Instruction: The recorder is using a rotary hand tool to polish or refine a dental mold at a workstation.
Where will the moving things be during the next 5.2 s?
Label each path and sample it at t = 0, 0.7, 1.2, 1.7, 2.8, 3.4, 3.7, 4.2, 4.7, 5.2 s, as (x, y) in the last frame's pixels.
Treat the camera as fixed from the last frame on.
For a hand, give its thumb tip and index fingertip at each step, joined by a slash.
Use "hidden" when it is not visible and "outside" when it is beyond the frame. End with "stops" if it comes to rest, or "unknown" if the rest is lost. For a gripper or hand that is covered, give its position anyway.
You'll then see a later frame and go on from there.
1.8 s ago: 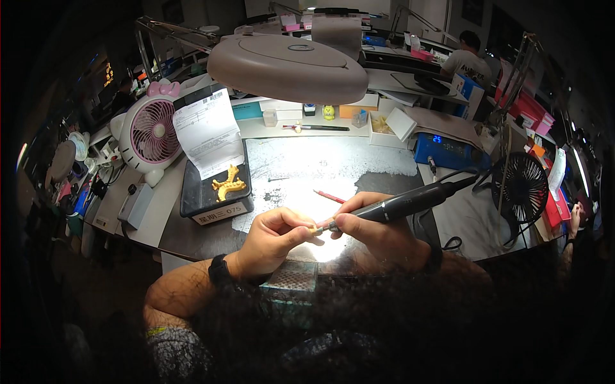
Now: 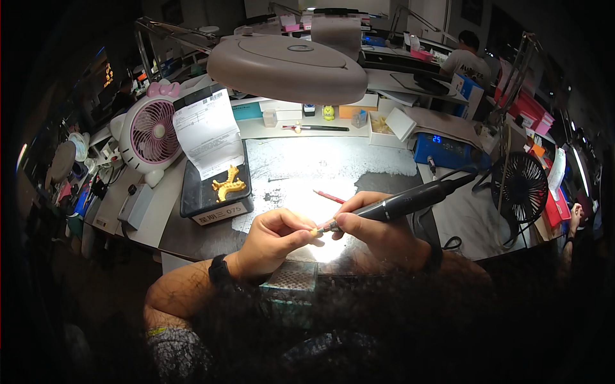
black rotary handpiece: (399, 204) (398, 204) (378, 229) (377, 234) stops
right hand: (338, 219)/(335, 220) (337, 220)/(334, 220) (323, 228)/(319, 203) (322, 235)/(318, 210) stops

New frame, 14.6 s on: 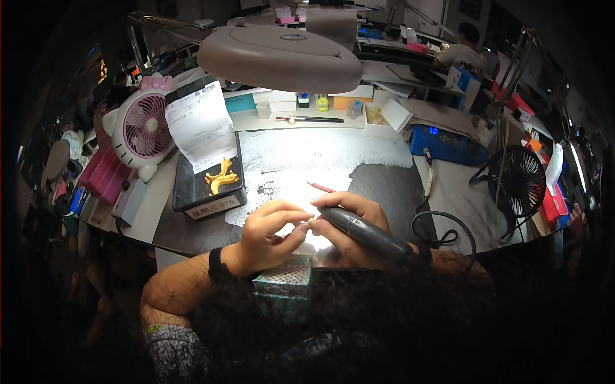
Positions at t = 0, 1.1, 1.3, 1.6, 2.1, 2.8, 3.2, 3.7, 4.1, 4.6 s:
black rotary handpiece: (370, 235) (371, 228) (372, 227) (372, 224) (372, 226) (374, 223) (375, 225) stops
left hand: (305, 227)/(310, 217) (302, 225)/(310, 217) (304, 223)/(311, 216) (303, 226)/(310, 219) (308, 228)/(306, 220) (306, 232)/(307, 222) (307, 232)/(309, 227) (307, 235)/(306, 230) stops

